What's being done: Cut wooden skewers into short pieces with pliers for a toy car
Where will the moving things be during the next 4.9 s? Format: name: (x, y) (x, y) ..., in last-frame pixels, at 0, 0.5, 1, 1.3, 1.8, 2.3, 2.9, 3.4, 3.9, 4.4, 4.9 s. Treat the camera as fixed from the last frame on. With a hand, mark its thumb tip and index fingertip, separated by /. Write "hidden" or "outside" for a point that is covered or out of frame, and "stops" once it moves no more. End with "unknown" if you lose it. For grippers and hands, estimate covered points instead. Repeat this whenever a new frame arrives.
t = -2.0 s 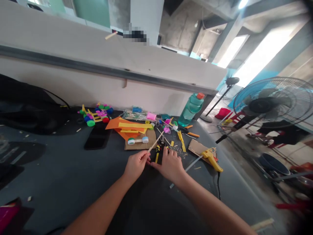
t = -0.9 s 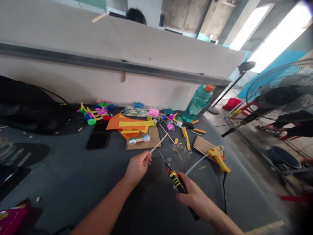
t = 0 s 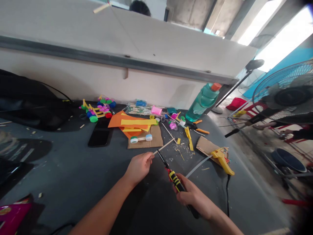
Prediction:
yellow and black cutting pliers: (175, 179) (175, 180) (175, 182) (176, 183) (176, 184) (175, 184) (175, 186) (176, 188) (180, 185) (177, 188) (176, 187)
long wooden skewer: (164, 146) (165, 148) (165, 149) (166, 149) (167, 149) (167, 149) (166, 150) (170, 151) stops
left hand: (152, 157)/(152, 163) (151, 158)/(152, 164) (154, 155)/(154, 162) (154, 158)/(155, 162) (154, 156)/(156, 161) (152, 157)/(156, 157) (155, 156)/(157, 159) (155, 159)/(159, 158) (152, 155)/(153, 153) (157, 159)/(160, 161) (157, 159)/(160, 159)
right hand: (180, 198)/(172, 184) (180, 199)/(175, 190) (180, 202)/(174, 191) (180, 203)/(173, 189) (181, 205)/(172, 191) (179, 207)/(172, 191) (179, 208)/(172, 194) (180, 211)/(174, 197) (184, 205)/(178, 191) (183, 211)/(177, 197) (180, 212)/(174, 195)

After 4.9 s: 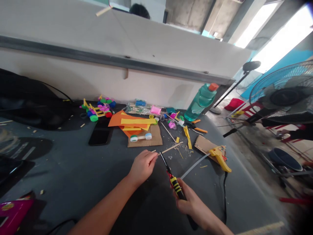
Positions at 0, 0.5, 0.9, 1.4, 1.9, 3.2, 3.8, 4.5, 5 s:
left hand: (156, 157)/(159, 157) (155, 156)/(157, 156) (155, 155)/(157, 155) (155, 156)/(157, 157) (156, 157)/(158, 157) (158, 159)/(156, 166) stops
right hand: (179, 206)/(173, 191) (178, 203)/(172, 188) (176, 203)/(171, 189) (177, 202)/(170, 187) (178, 203)/(171, 188) (174, 202)/(171, 193) (176, 201)/(173, 192) stops

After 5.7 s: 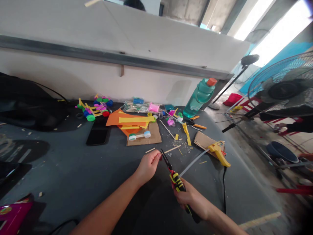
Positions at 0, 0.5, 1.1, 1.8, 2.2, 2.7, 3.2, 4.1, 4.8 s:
long wooden skewer: (171, 149) (171, 150) (170, 150) (169, 151) (171, 152) (170, 152) (171, 152) (165, 145) (163, 144)
left hand: (161, 154)/(159, 163) (160, 153)/(158, 162) (160, 157)/(158, 164) (159, 157)/(158, 164) (159, 159)/(159, 166) (159, 159)/(158, 166) (160, 159)/(158, 166) (157, 152)/(155, 160) (154, 151)/(152, 159)
right hand: (179, 200)/(173, 189) (178, 197)/(172, 186) (180, 200)/(173, 188) (177, 196)/(172, 187) (176, 192)/(171, 185) (176, 193)/(172, 186) (176, 191)/(170, 186) (191, 189)/(172, 185) (184, 205)/(175, 195)

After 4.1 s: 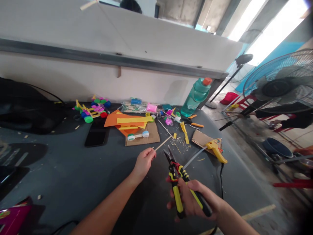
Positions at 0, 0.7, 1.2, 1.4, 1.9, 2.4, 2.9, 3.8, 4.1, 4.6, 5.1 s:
yellow and black cutting pliers: (179, 176) (176, 179) (176, 179) (175, 178) (174, 176) (174, 177) (173, 176) (174, 177) (173, 175) (173, 161) (171, 166)
long wooden skewer: (163, 144) (161, 143) (166, 147) (166, 147) (167, 146) (167, 148) (167, 147) (168, 150) (183, 144) stops
short wooden skewer piece: hidden hidden hidden hidden hidden hidden hidden hidden (159, 153) (151, 152) (153, 149)
left hand: (155, 151)/(154, 159) (153, 151)/(151, 158) (158, 153)/(152, 161) (157, 152)/(152, 160) (158, 151)/(153, 159) (158, 151)/(154, 159) (158, 151)/(153, 159) (161, 156)/(157, 163) (161, 154)/(159, 161) (156, 150)/(158, 154) (157, 150)/(156, 156)
right hand: (189, 185)/(171, 182) (183, 202)/(174, 192) (181, 200)/(174, 192) (179, 197)/(173, 191) (176, 193)/(172, 188) (177, 197)/(173, 190) (177, 195)/(173, 190) (177, 196)/(174, 190) (175, 191)/(173, 188) (175, 175)/(176, 165) (176, 178)/(176, 165)

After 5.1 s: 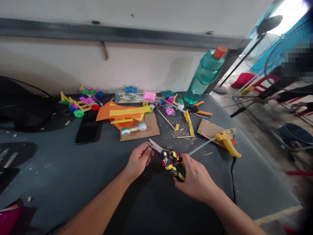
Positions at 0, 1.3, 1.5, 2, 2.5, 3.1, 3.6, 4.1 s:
right hand: (178, 177)/(178, 162) (177, 179)/(177, 163) (177, 178)/(177, 163) (180, 181)/(180, 169) (180, 179)/(180, 168) (175, 181)/(178, 167) (178, 182)/(179, 171) (173, 182)/(177, 167)

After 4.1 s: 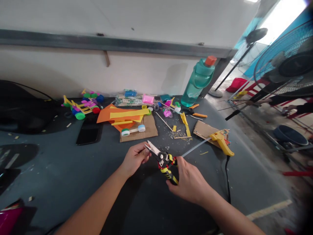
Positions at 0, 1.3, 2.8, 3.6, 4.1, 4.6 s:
yellow and black cutting pliers: (168, 166) (168, 162) (169, 166) (168, 166) (169, 165) (173, 154)
left hand: (151, 149)/(151, 152) (149, 145)/(149, 149) (150, 149)/(151, 152) (149, 149)/(150, 152) (151, 149)/(151, 152) (148, 146)/(152, 141)

